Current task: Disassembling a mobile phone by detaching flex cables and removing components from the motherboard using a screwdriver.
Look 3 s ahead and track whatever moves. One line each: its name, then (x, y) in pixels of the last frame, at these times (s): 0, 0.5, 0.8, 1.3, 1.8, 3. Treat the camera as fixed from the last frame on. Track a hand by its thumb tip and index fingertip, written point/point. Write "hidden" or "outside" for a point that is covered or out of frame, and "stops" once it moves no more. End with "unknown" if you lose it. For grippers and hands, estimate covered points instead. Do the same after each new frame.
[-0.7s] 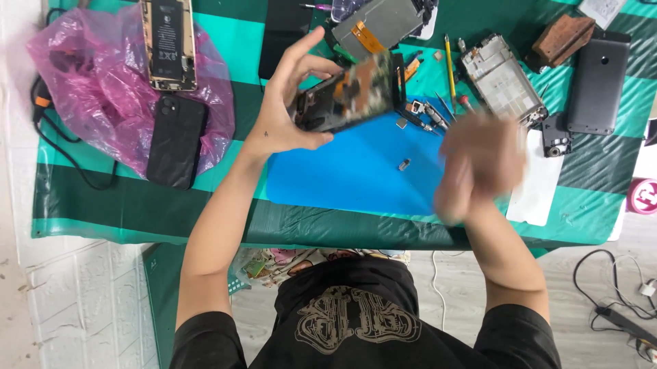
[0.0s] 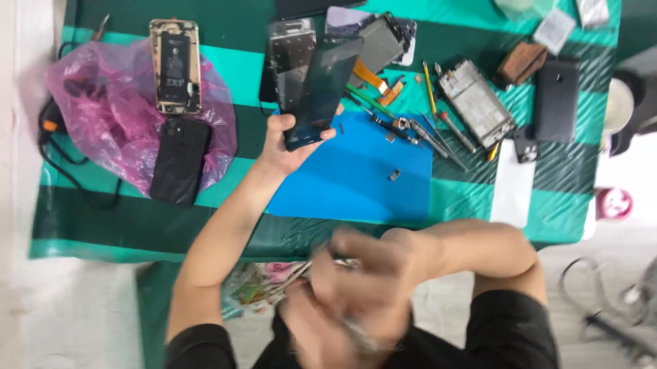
partly disassembled black smartphone: (313, 87) (340, 95) (352, 104) (351, 104) (350, 100) (360, 86)
left hand: (295, 117)/(319, 83) (341, 140)/(331, 73) (354, 144)/(345, 77) (354, 136)/(345, 76) (340, 108)/(330, 73) (320, 104)/(323, 101)
right hand: (300, 326)/(318, 300) (343, 128)/(376, 90) (353, 132)/(382, 78) (363, 132)/(392, 59) (373, 101)/(374, 78) (399, 93)/(399, 48)

